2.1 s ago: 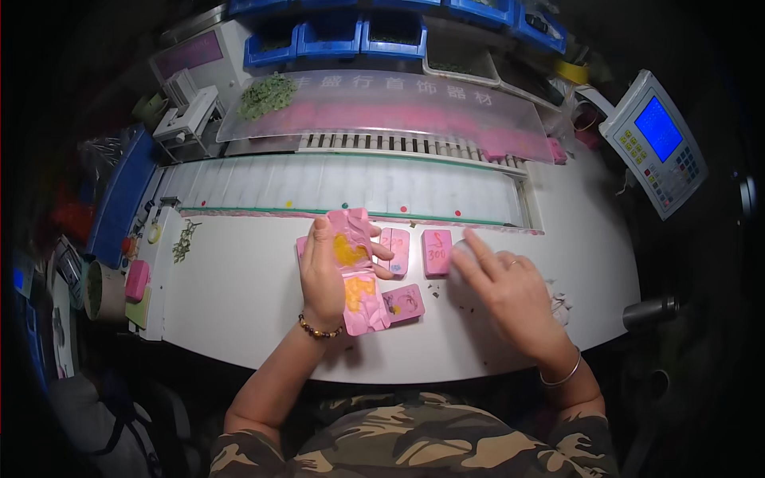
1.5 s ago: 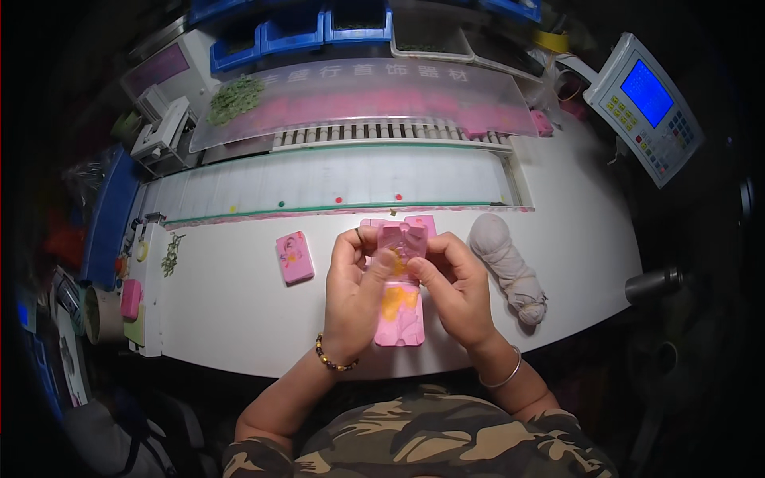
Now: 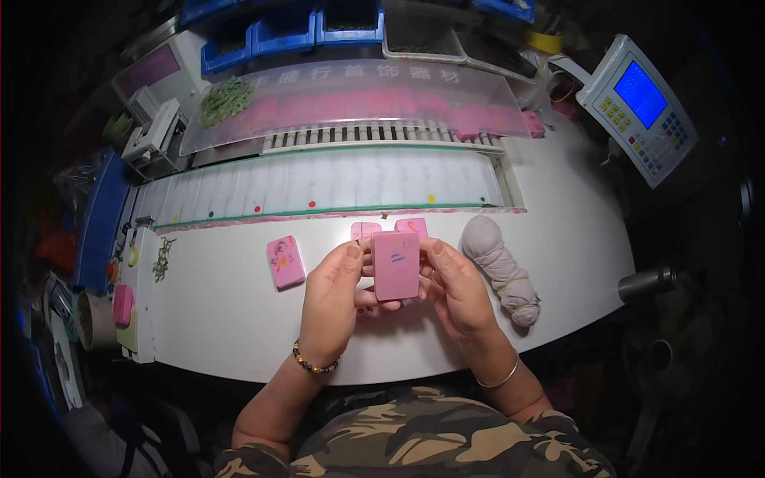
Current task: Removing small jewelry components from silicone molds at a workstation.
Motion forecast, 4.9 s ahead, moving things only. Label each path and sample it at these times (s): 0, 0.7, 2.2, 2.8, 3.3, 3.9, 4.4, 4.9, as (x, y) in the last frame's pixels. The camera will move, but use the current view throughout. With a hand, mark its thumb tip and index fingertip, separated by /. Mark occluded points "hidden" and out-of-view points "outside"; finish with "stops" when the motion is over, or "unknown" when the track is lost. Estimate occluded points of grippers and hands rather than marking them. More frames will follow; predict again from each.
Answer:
pink silicone mold: (396, 265) (421, 262) (383, 292) (263, 173) (265, 171) (211, 181) stops
pink silicone mold: (286, 262) (286, 262) (286, 262) (286, 262) (286, 262) (286, 262) (287, 261) (301, 256)
left hand: (366, 251)/(383, 248) (371, 254)/(380, 229) (380, 322)/(387, 280) (282, 183)/(260, 175) (263, 193)/(246, 176) (263, 256)/(253, 235) (302, 281)/(279, 242) (304, 273)/(292, 236)
right hand: (427, 246)/(402, 249) (413, 277)/(422, 259) (426, 270)/(416, 250) (477, 239)/(490, 197) (584, 171)/(599, 153) (618, 154)/(628, 146) (518, 224)/(520, 206) (440, 261)/(440, 225)

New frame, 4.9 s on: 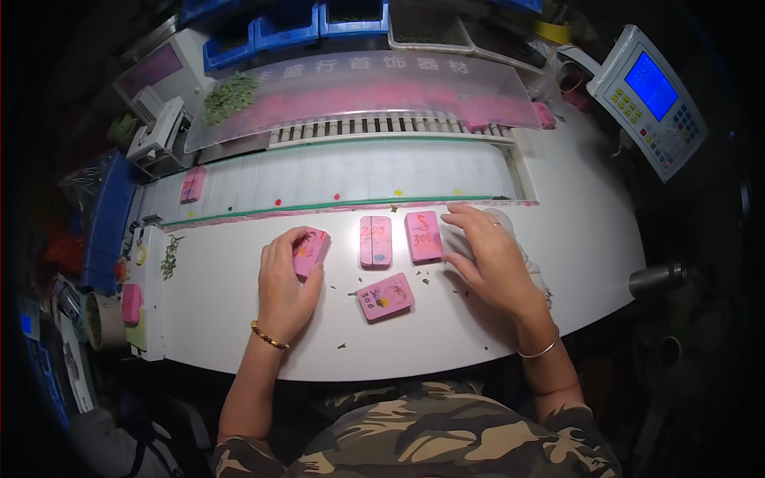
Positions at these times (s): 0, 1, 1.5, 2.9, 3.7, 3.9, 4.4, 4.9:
pink silicone mold: (385, 296) (389, 298) (399, 276) (388, 305) (397, 337) (394, 334) (395, 320) (396, 307)
small green wax jewelry piece: hidden hidden (376, 275) hidden (425, 267) (417, 269) (428, 288) (402, 252)
left hand: (313, 268)/(301, 230) (342, 270)/(330, 229) (398, 298)/(394, 247) (374, 251)/(387, 261) (414, 278)/(426, 280) (413, 284)/(418, 284) (412, 290)/(417, 281) (400, 264)/(404, 257)
right hand: (451, 255)/(451, 219) (408, 315)/(395, 272) (410, 307)/(421, 260) (394, 307)/(394, 290) (437, 294)/(436, 288) (433, 295)/(434, 290) (423, 290)/(422, 286) (422, 268)/(411, 272)

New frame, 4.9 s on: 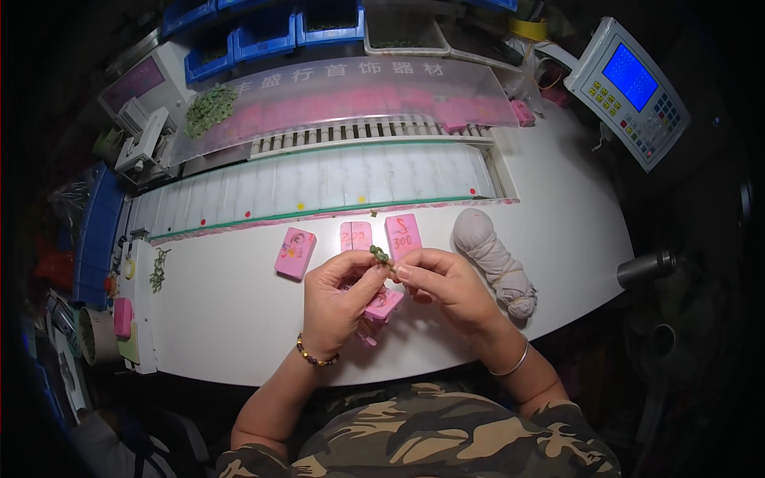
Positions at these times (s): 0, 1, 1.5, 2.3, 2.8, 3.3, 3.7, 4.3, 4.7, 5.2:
pink silicone mold: (378, 310) (396, 306) (332, 117) (379, 243) (378, 267) (343, 227) (395, 246) (408, 278) (392, 250) (387, 234)
white cloth powder pouch: (494, 262) (494, 262) (494, 262) (484, 229) (444, 245) (488, 255) (498, 259) stops
small green wax jewelry piece: (381, 256) (416, 263) hidden hidden hidden hidden hidden hidden hidden hidden
left hand: (379, 268)/(384, 260) (405, 272)/(408, 270) (367, 81)/(368, 88) (372, 181)/(386, 193) (360, 201)/(377, 202) (311, 191)/(345, 203) (378, 230)/(384, 223) (398, 322)/(400, 258) (399, 277)/(373, 233) (387, 261)/(375, 225)
right hand: (401, 271)/(391, 275) (417, 270)/(415, 277) (428, 293)/(438, 299) (489, 244)/(480, 188) (452, 267)/(429, 217) (487, 261)/(469, 224) (405, 264)/(402, 222) (422, 269)/(412, 210) (414, 285)/(421, 215) (426, 259)/(440, 188)

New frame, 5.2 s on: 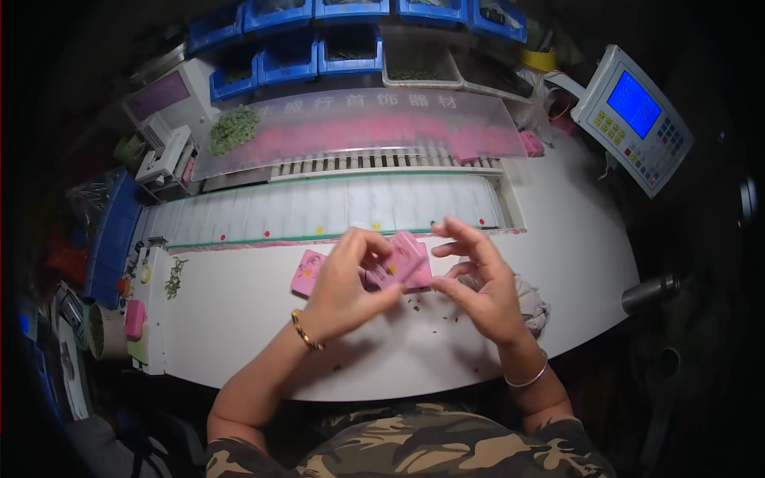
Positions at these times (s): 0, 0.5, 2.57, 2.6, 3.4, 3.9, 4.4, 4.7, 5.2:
pink silicone mold: (396, 262) (302, 194) (165, 221) stops
pink silicone mold: (308, 272) (308, 272) (320, 278) (322, 277) (317, 273) (379, 311) (373, 276) (349, 293) (367, 314)
small green wax jewelry piece: hidden hidden hidden hidden hidden hidden (354, 279) (345, 270) (360, 302)
left hand: (395, 287)/(385, 252) (314, 207)/(291, 195) (323, 288)/(312, 263) (326, 288)/(315, 261) (335, 288)/(312, 250) (388, 328)/(388, 256) (376, 307)/(345, 240) (318, 246)/(347, 250) (349, 259)/(365, 273)
right hand: (431, 286)/(446, 220) (531, 233)/(545, 191) (627, 165)/(631, 156) (631, 166)/(635, 157) (644, 155)/(644, 144) (384, 341)/(373, 285) (403, 296)/(403, 240) (360, 360)/(361, 328) (370, 317)/(372, 286)

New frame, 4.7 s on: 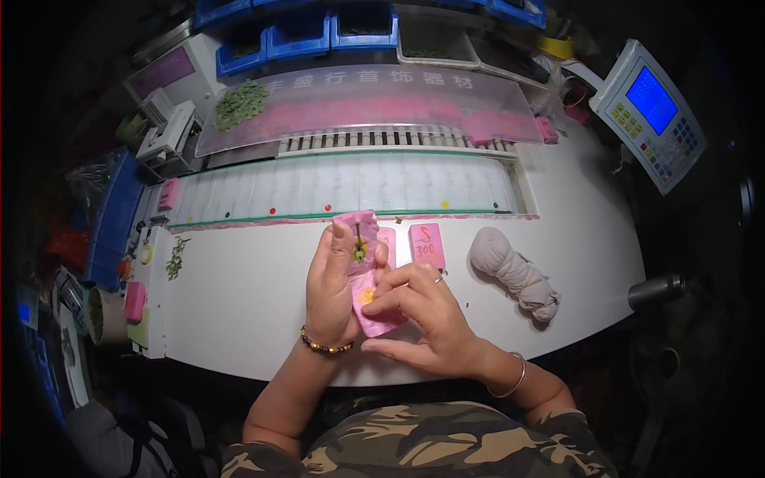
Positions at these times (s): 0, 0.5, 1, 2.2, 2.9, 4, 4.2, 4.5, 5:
pink silicone mold: (368, 272) (385, 296) (359, 275) hidden (394, 304) (429, 175) (423, 230) (422, 261) (400, 270)
white cloth powder pouch: (514, 272) (514, 272) (514, 272) (514, 272) (514, 272) (512, 267) (503, 265) (498, 233) (470, 295)
small green wax jewelry piece: (360, 249) (374, 283) (395, 270) (424, 305) (399, 256) hidden hidden hidden hidden
left hand: (333, 222)/(363, 228) (364, 237)/(380, 253) (335, 215)/(363, 243) (415, 299)/(418, 296) (395, 274)/(387, 276) (404, 130)/(414, 152) (400, 177)/(409, 193) (396, 208)/(409, 212) (372, 205)/(378, 205)
right hand: (372, 344)/(375, 309) (385, 298)/(389, 266) (408, 286)/(427, 271) (427, 299)/(436, 286) (418, 263)/(414, 244) (498, 283)/(502, 229) (502, 282)/(492, 229) (504, 255)/(501, 204) (458, 308)/(427, 280)

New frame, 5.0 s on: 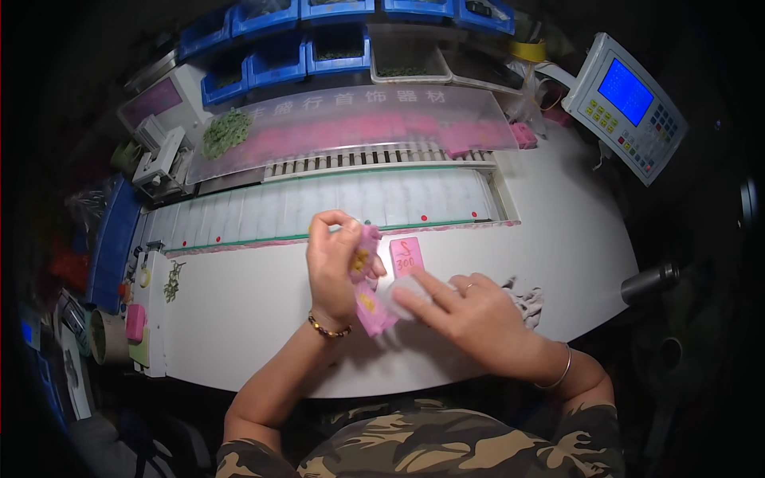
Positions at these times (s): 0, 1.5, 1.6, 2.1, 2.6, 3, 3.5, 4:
pink silicone mold: (368, 282) (352, 281) (355, 280) (359, 283) (347, 256) (255, 197) (212, 209) (212, 209)
pink silicone mold: (358, 262) (358, 262) (358, 262) (358, 262) (358, 262) (359, 268) (371, 266) (408, 261)
white cloth powder pouch: (448, 304) (487, 279) stops
left hand: (350, 223)/(357, 222) (390, 307)/(371, 279) (389, 306)/(368, 280) (386, 303)/(356, 273) (354, 275)/(348, 253) (271, 204)/(251, 201) (374, 275)/(376, 251) (401, 282)/(390, 268)
right hand: (440, 317)/(407, 292) (407, 294)/(401, 267) (408, 296)/(401, 268) (402, 303)/(395, 272) (390, 268)/(392, 217) (371, 291)/(366, 228) (376, 298)/(378, 220) (410, 265)/(399, 225)

